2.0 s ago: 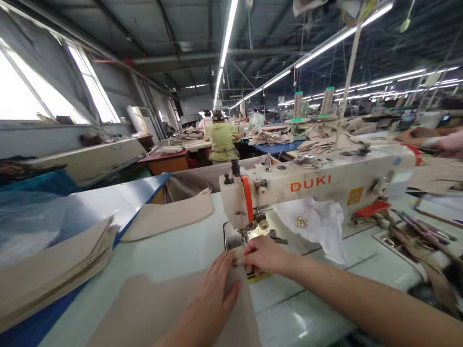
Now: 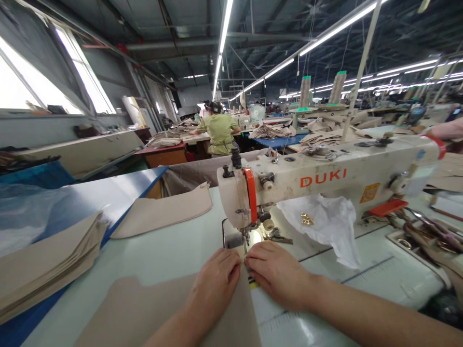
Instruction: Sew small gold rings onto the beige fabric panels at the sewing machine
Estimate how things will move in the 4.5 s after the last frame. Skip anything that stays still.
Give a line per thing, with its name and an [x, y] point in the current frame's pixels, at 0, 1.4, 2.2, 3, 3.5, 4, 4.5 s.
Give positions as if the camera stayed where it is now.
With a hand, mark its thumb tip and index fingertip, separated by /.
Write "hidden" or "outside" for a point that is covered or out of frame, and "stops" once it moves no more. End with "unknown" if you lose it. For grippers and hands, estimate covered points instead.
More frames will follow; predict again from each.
beige fabric panel: [174, 313] [173, 304] [173, 304] [173, 306] [169, 315] [166, 319] [185, 290]
left hand: [237, 262]/[243, 271] [237, 262]/[242, 271] [237, 262]/[240, 269] [239, 263]/[243, 269] [237, 267]/[244, 267] [235, 271]/[245, 266] [242, 254]/[251, 250]
right hand: [250, 274]/[245, 273] [261, 310]/[261, 310] [243, 300]/[248, 299] [244, 287]/[243, 281] [245, 285]/[244, 282] [246, 285]/[245, 283] [253, 268]/[254, 265]

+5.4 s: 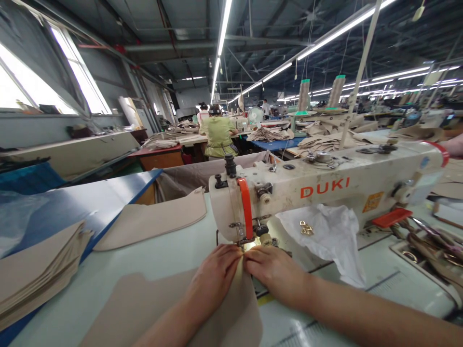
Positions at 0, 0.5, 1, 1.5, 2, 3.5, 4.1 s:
beige fabric panel: [175, 305] [175, 300] [174, 310] [178, 300] [178, 299] outside [149, 221]
left hand: [238, 259]/[246, 257] [238, 258]/[247, 257] [236, 270]/[243, 257] [234, 268]/[243, 256] [233, 267]/[243, 254] outside/[91, 341] [168, 239]/[162, 228]
right hand: [249, 274]/[245, 272] [247, 275]/[243, 271] [248, 289]/[248, 286] [249, 287]/[249, 284] [247, 283]/[247, 283] [240, 317]/[229, 308] [243, 303]/[230, 312]

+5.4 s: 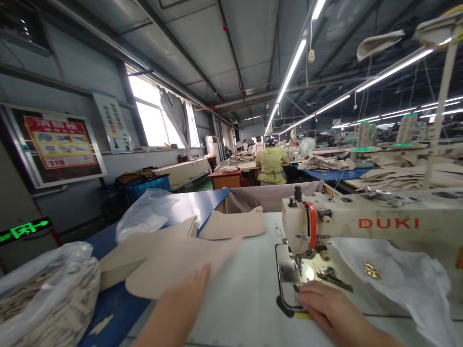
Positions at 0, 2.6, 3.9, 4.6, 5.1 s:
beige fabric panel: [177, 262] [266, 284] [278, 288] [236, 300] [236, 300]
small gold ring: hidden hidden [359, 258] [299, 276] [297, 277]
left hand: [188, 293]/[208, 275] [269, 263]/[270, 267] [287, 271]/[291, 274] [289, 282]/[293, 290] [289, 281]/[291, 290]
right hand: [303, 304]/[297, 312] outside/[279, 320] [353, 251]/[352, 256] [297, 277]/[295, 279] [298, 278]/[294, 280]

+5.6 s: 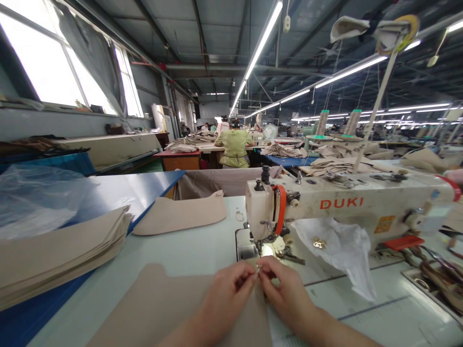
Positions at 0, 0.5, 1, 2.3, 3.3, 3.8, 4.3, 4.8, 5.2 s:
small beige fabric strip: [255, 275] [250, 275] [249, 272] [255, 272] [253, 275] [253, 276] [262, 270] [256, 267] [259, 263]
left hand: [253, 276]/[254, 288] [254, 272]/[251, 266] [257, 270]/[254, 269] [253, 274]/[246, 275] [252, 276]/[250, 272] [253, 276]/[255, 281] [247, 279]/[253, 265] [251, 275]/[258, 279] [255, 273]/[260, 283]
right hand: [263, 276]/[254, 275] [254, 275]/[259, 276] [255, 269]/[255, 271] [260, 271]/[262, 279] [258, 275]/[260, 281] [259, 276]/[261, 282] [268, 274]/[269, 275] [259, 274]/[262, 277] [261, 274]/[266, 277]

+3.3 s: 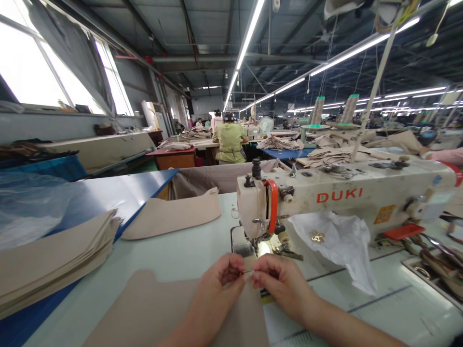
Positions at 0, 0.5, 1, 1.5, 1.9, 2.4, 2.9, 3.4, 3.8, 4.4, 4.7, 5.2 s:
beige fabric panel: [175, 313] [175, 313] [176, 314] [175, 316] [175, 320] [176, 319] [177, 311] [180, 305] [181, 304] [179, 305] [180, 307] [183, 303]
small beige fabric strip: [247, 277] [247, 278] [257, 269] [251, 267] [255, 263] hidden hidden hidden hidden hidden hidden hidden
left hand: [246, 277]/[245, 273] [248, 278]/[251, 282] [242, 280]/[248, 266] [246, 277]/[253, 279] [251, 274]/[256, 283] [248, 273]/[253, 285] [248, 272]/[251, 283] [250, 272]/[253, 280] [252, 270]/[256, 278] [253, 271]/[257, 278] [253, 273]/[259, 279] [254, 267]/[260, 271]
right hand: [253, 276]/[255, 283] [254, 278]/[256, 284] [264, 274]/[265, 275] [255, 274]/[258, 278] [257, 273]/[261, 278] [273, 286]/[272, 295] [260, 312]/[264, 306] [259, 312]/[260, 313] [259, 311]/[259, 312] [259, 307]/[259, 303] [259, 298]/[258, 293] [261, 289]/[261, 287]

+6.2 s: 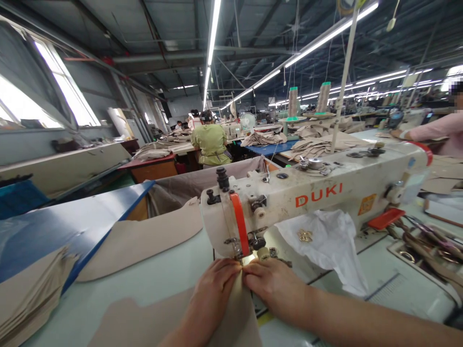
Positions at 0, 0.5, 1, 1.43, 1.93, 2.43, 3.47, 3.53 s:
beige fabric panel: [174, 320] [174, 330] [166, 346] [170, 330] [172, 325] [171, 331] [39, 310] [27, 308]
left hand: [237, 269]/[245, 273] [237, 271]/[246, 272] [238, 290]/[245, 275] [238, 286]/[244, 272] [236, 282]/[242, 268] [238, 280]/[243, 267] unknown
right hand: [248, 293]/[247, 289] [246, 288]/[244, 288] [252, 314]/[251, 309] [250, 309]/[253, 307] [249, 303]/[251, 301] [249, 302]/[250, 299] outside/[224, 326] outside/[223, 317]

